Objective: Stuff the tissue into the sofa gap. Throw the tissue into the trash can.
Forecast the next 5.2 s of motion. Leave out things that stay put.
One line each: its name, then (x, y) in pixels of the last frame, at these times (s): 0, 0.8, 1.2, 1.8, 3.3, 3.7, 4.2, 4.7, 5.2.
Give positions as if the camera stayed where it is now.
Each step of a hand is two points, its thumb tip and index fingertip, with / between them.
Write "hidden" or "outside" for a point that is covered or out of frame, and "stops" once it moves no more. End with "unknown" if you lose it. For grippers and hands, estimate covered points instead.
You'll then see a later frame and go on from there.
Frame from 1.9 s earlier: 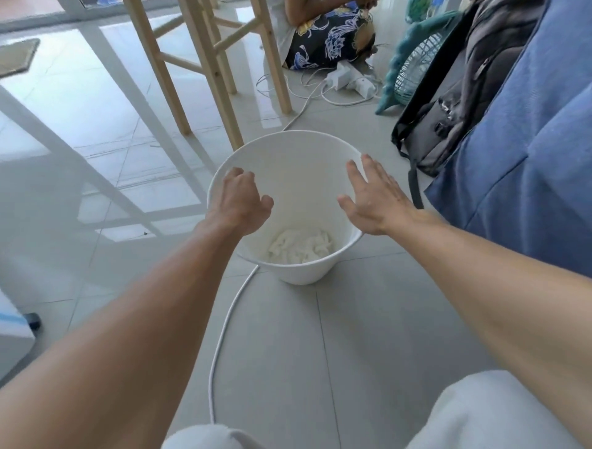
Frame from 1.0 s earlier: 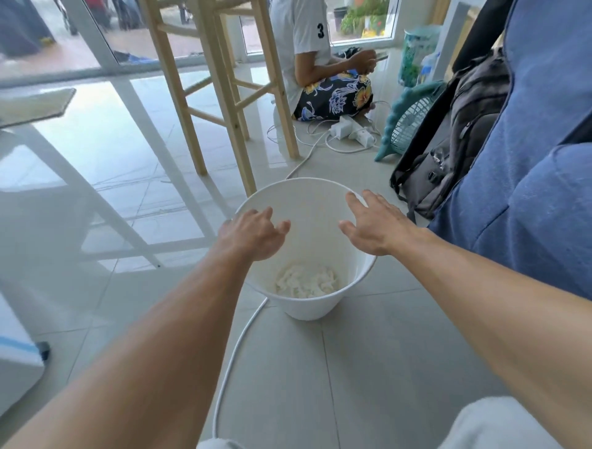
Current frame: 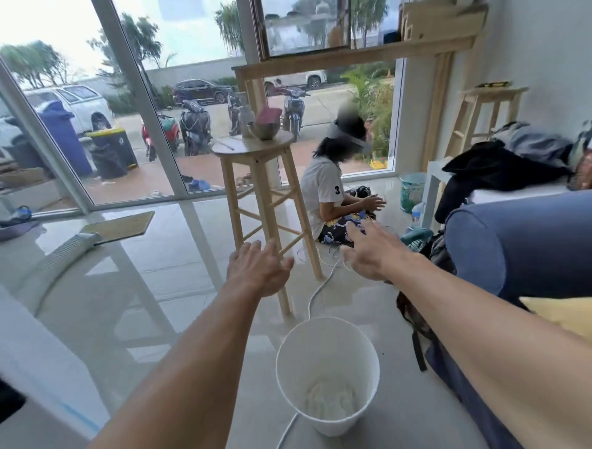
left hand: (291, 253)/(271, 237) outside unknown
right hand: (342, 243)/(350, 220) outside unknown

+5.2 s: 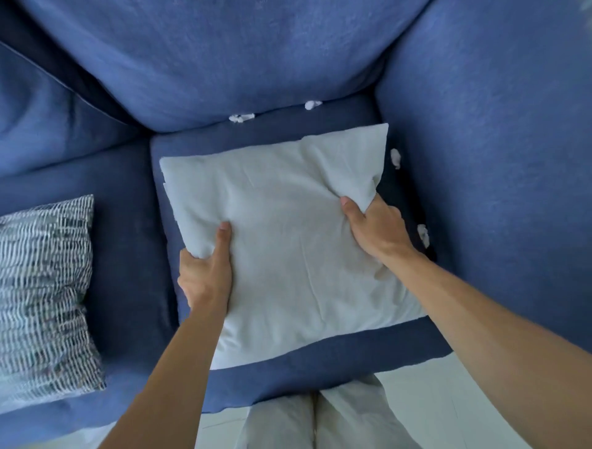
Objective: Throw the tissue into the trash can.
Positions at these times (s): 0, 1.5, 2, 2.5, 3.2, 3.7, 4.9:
crumpled white tissue: (241, 118) hidden hidden hidden (211, 89) hidden hidden
crumpled white tissue: (313, 105) (303, 101) hidden hidden (305, 72) hidden hidden
left hand: (222, 222)/(206, 245) (268, 134)/(249, 116) (266, 152)/(251, 112) (268, 152)/(253, 114) (212, 100)/(223, 95) unknown
right hand: (346, 194)/(359, 197) (297, 142)/(306, 108) (294, 154)/(294, 108) (291, 153)/(292, 112) (314, 83)/(320, 88) unknown

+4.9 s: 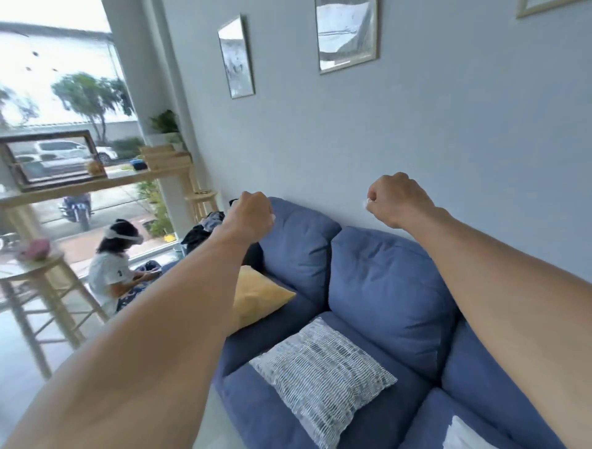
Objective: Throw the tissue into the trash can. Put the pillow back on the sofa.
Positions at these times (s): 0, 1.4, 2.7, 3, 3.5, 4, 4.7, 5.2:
crumpled white tissue: (366, 203) hidden (115, 321) (117, 339) (122, 368) hidden hidden hidden
left hand: (264, 216)/(262, 227) outside (72, 345)/(79, 341) (78, 358)/(84, 355) (80, 380)/(87, 377) (98, 379)/(95, 381) (109, 374)/(102, 378) (85, 348)/(72, 345)
right hand: (375, 199)/(377, 205) (61, 211)/(58, 213) (114, 318)/(113, 320) (117, 337)/(119, 337) (122, 358)/(115, 360) (128, 358)/(125, 351) (124, 360)/(124, 350) (104, 335)/(109, 324)

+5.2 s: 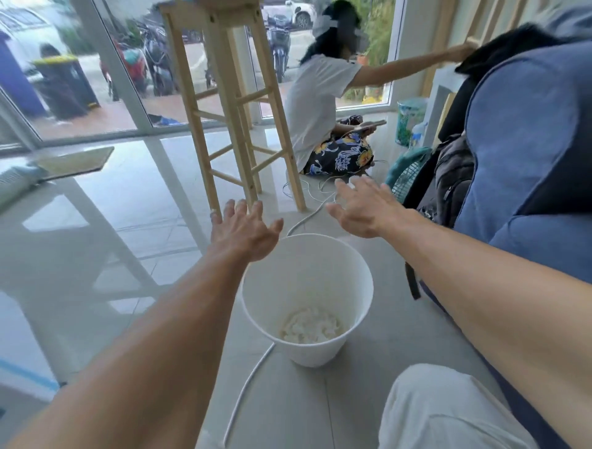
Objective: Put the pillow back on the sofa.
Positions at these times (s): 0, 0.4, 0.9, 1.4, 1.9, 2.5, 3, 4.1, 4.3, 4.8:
left hand: (280, 217)/(257, 196) (265, 93)/(234, 77) unknown
right hand: (327, 204)/(338, 178) (331, 75)/(348, 57) unknown

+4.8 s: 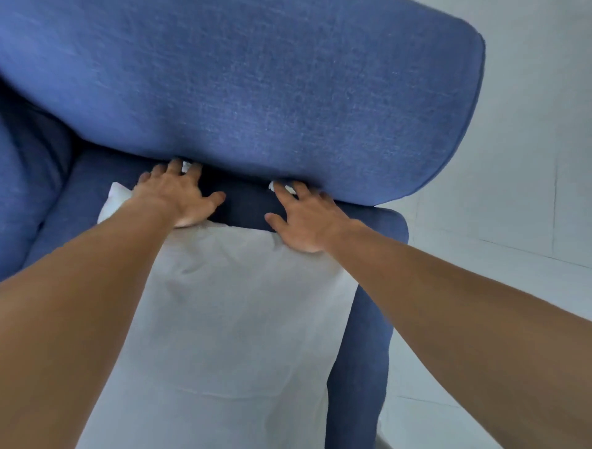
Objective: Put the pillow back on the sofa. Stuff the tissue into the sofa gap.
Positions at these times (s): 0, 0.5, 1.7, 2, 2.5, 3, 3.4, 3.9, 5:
crumpled white tissue: (186, 167) (198, 182) (201, 177) (201, 176) (215, 194) (208, 91) hidden hidden hidden
crumpled white tissue: (281, 188) (271, 201) hidden hidden (280, 202) (358, 57) hidden hidden hidden
left hand: (221, 189)/(197, 159) (223, 204)/(201, 179) (225, 219)/(199, 174) (231, 211)/(206, 162) (202, 193)/(203, 184) (164, 80)/(173, 91) unknown
right hand: (267, 211)/(277, 177) (253, 237)/(269, 201) (249, 244)/(262, 193) (255, 234)/(268, 185) (295, 199)/(281, 195) (438, 52)/(387, 58) unknown

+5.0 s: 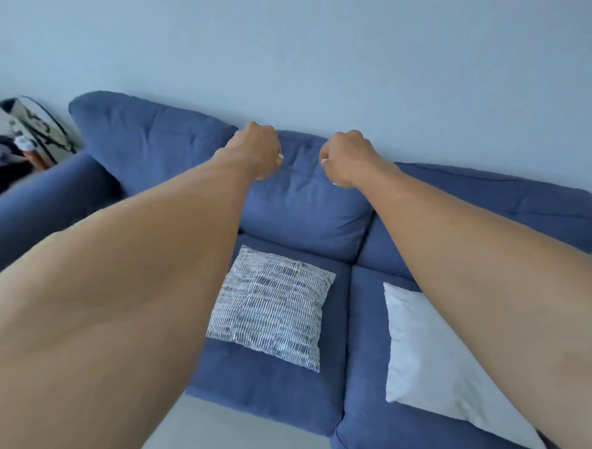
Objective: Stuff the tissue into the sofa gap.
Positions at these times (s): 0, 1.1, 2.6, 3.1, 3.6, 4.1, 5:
crumpled white tissue: (280, 157) hidden outside outside outside hidden hidden
crumpled white tissue: (324, 161) outside outside outside hidden hidden hidden
left hand: (275, 154)/(274, 161) outside outside outside outside outside outside
right hand: (335, 158)/(327, 161) outside outside outside outside outside outside

